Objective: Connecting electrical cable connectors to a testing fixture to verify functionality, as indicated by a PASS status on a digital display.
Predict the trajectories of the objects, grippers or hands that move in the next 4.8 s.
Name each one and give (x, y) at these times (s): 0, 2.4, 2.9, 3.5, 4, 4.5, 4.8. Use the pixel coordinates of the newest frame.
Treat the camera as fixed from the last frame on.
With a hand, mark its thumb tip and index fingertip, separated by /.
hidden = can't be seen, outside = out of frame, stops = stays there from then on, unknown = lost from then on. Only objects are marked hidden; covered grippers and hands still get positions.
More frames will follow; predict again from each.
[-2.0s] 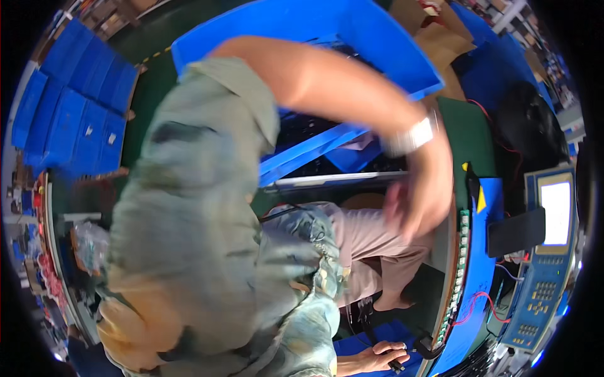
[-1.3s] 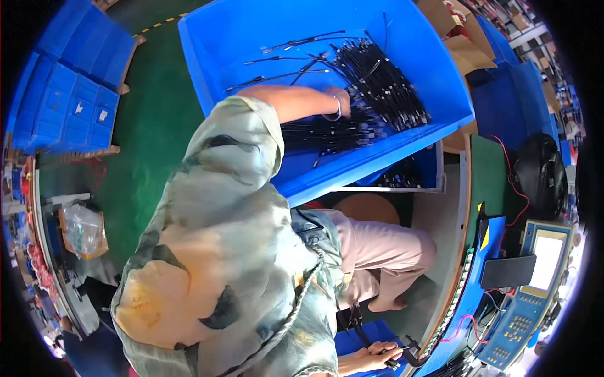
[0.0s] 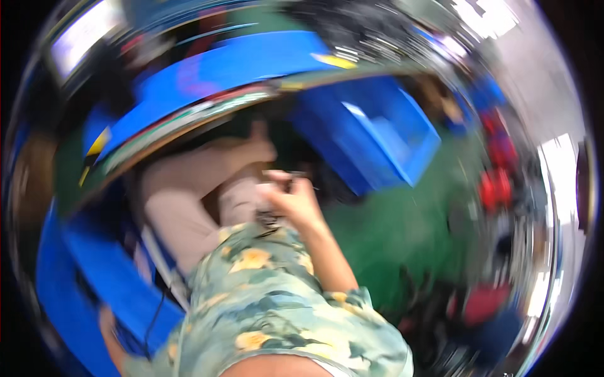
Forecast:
bundle of black USB cables: (283, 198) hidden (312, 202) (303, 204) (264, 165) (257, 137) (270, 156)
left hand: (129, 196)/(126, 201) outside unknown

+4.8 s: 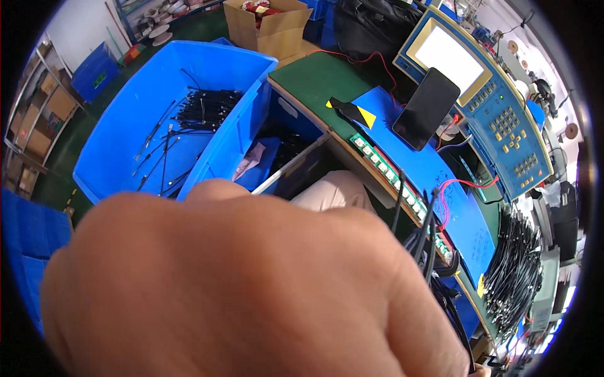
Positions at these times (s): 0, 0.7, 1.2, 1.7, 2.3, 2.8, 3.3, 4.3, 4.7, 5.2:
bundle of black USB cables: hidden (354, 291) (331, 285) (380, 250) (374, 268) (376, 268) (370, 260) (362, 268) (376, 242) (380, 237)
bundle of black USB cables: (450, 311) (443, 317) (449, 322) (413, 310) (416, 290) (406, 296) (402, 290) (392, 321) (406, 293) (406, 273)
black USB cable: hidden hidden hidden hidden hidden hidden hidden (394, 302) (377, 287) (374, 281)

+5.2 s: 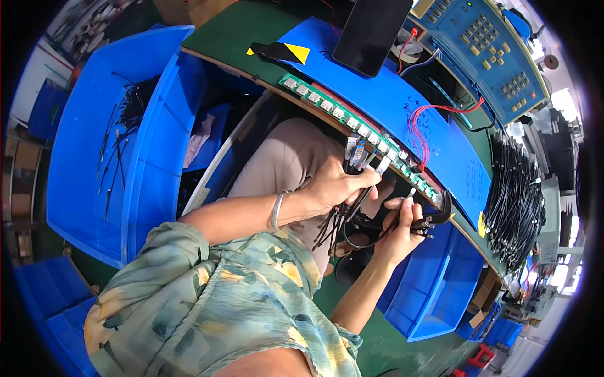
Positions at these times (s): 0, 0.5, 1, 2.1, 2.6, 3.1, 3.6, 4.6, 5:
bundle of black USB cables: (346, 190) (347, 190) (346, 190) (346, 190) (349, 183) (330, 192) (342, 226) (344, 252) (337, 221)
bundle of black USB cables: (389, 226) (393, 216) (392, 216) (390, 217) (392, 213) (381, 223) (380, 296) (384, 290) (391, 301)
black USB cable: (351, 243) (354, 240) (356, 241) (355, 242) (356, 238) (324, 234) (323, 281) (342, 291) (372, 273)
left hand: (377, 177)/(375, 184) (380, 176)/(377, 183) (382, 176)/(376, 186) (382, 178)/(378, 184) (384, 170)/(382, 176) (361, 187)/(361, 187) (375, 223)/(366, 226) (370, 256)/(369, 254) (363, 203)/(370, 200)
right hand: (410, 200)/(400, 207) (408, 192)/(402, 196) (414, 188)/(400, 196) (413, 188)/(403, 196) (412, 184)/(401, 191) (394, 198)/(380, 207) (386, 274)/(383, 283) (388, 268)/(388, 272) (401, 274)/(404, 282)

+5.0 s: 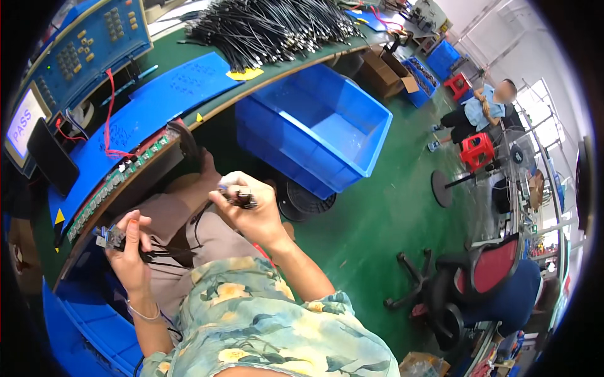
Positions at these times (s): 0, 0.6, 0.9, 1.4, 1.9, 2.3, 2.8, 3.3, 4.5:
bundle of black USB cables: (143, 248) (161, 257) (150, 252) (138, 256) (151, 244) (143, 230) (146, 223) (144, 216) (137, 219)
bundle of black USB cables: (247, 212) (197, 219) (191, 241) (184, 249) (197, 239) (259, 230) (246, 184) (194, 192) (168, 192)
black USB cable: hidden hidden (168, 240) (159, 254) (179, 240) (188, 217) (190, 191) (185, 229) (180, 226)
left hand: (133, 223)/(138, 213) (163, 231)/(168, 227) (135, 220)/(140, 210) (127, 228)/(135, 221) (142, 203)/(155, 201) (133, 195)/(141, 196) (134, 188)/(142, 188) (131, 183)/(139, 183) (128, 184)/(136, 190)
right hand: (216, 196)/(225, 196) (173, 219)/(178, 215) (170, 245)/(175, 239) (161, 253)/(167, 252) (184, 233)/(194, 239) (255, 223)/(271, 223) (264, 133)/(256, 141) (178, 159)/(184, 173) (153, 162)/(155, 163)

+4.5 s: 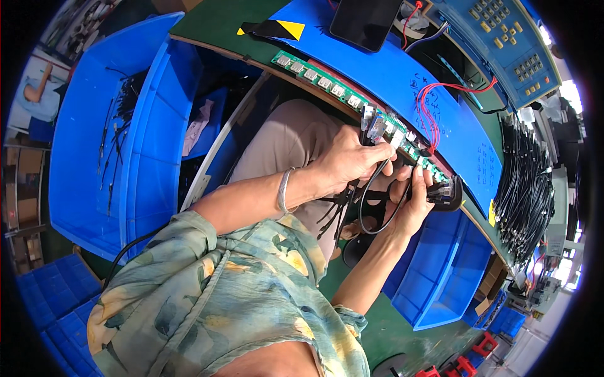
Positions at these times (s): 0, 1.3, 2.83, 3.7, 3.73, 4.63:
bundle of black USB cables: (354, 170) (340, 194) (350, 171) (353, 170) (354, 170) (355, 164)
bundle of black USB cables: (392, 196) (397, 234) (396, 230) hidden hidden (395, 200)
left hand: (393, 149)/(390, 163) (391, 193)/(392, 195) (389, 158)/(386, 165) (391, 156)/(390, 161) (391, 155)/(391, 161) (393, 149)/(391, 157)
right hand: (419, 170)/(417, 172) (419, 208)/(422, 213) (432, 209)/(415, 217) unknown

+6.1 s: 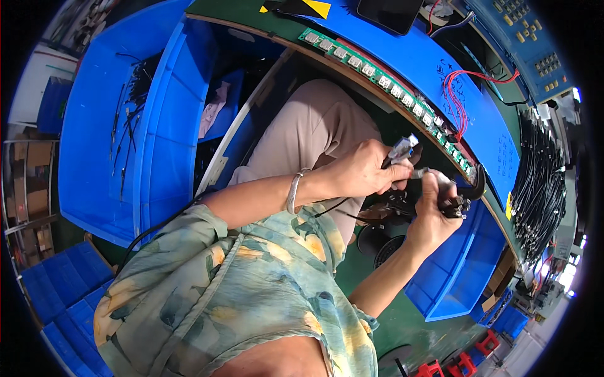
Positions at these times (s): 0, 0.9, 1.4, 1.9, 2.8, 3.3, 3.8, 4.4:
bundle of black USB cables: (370, 176) (314, 196) (358, 160) (375, 148) (378, 151) (380, 147) (378, 148) (381, 178)
bundle of black USB cables: (415, 205) (405, 241) (418, 202) (416, 190) (422, 186) (422, 186) (421, 181) (419, 216)
black USB cable: hidden (361, 232) (372, 214) (377, 207) (378, 208) (381, 210) (381, 209) hidden
left hand: (405, 171)/(403, 179) (349, 194)/(353, 208) (400, 153)/(398, 164) (416, 141)/(413, 151) (416, 139)/(416, 148) (417, 136)/(418, 145) (418, 137)/(415, 148) (416, 180)/(408, 191)
right hand: (426, 178)/(431, 178) (444, 232)/(431, 235) (442, 179)/(436, 187) (439, 166)/(433, 175) (439, 161)/(436, 165) (443, 161)/(438, 165) (438, 159)/(435, 172) (429, 193)/(432, 194)

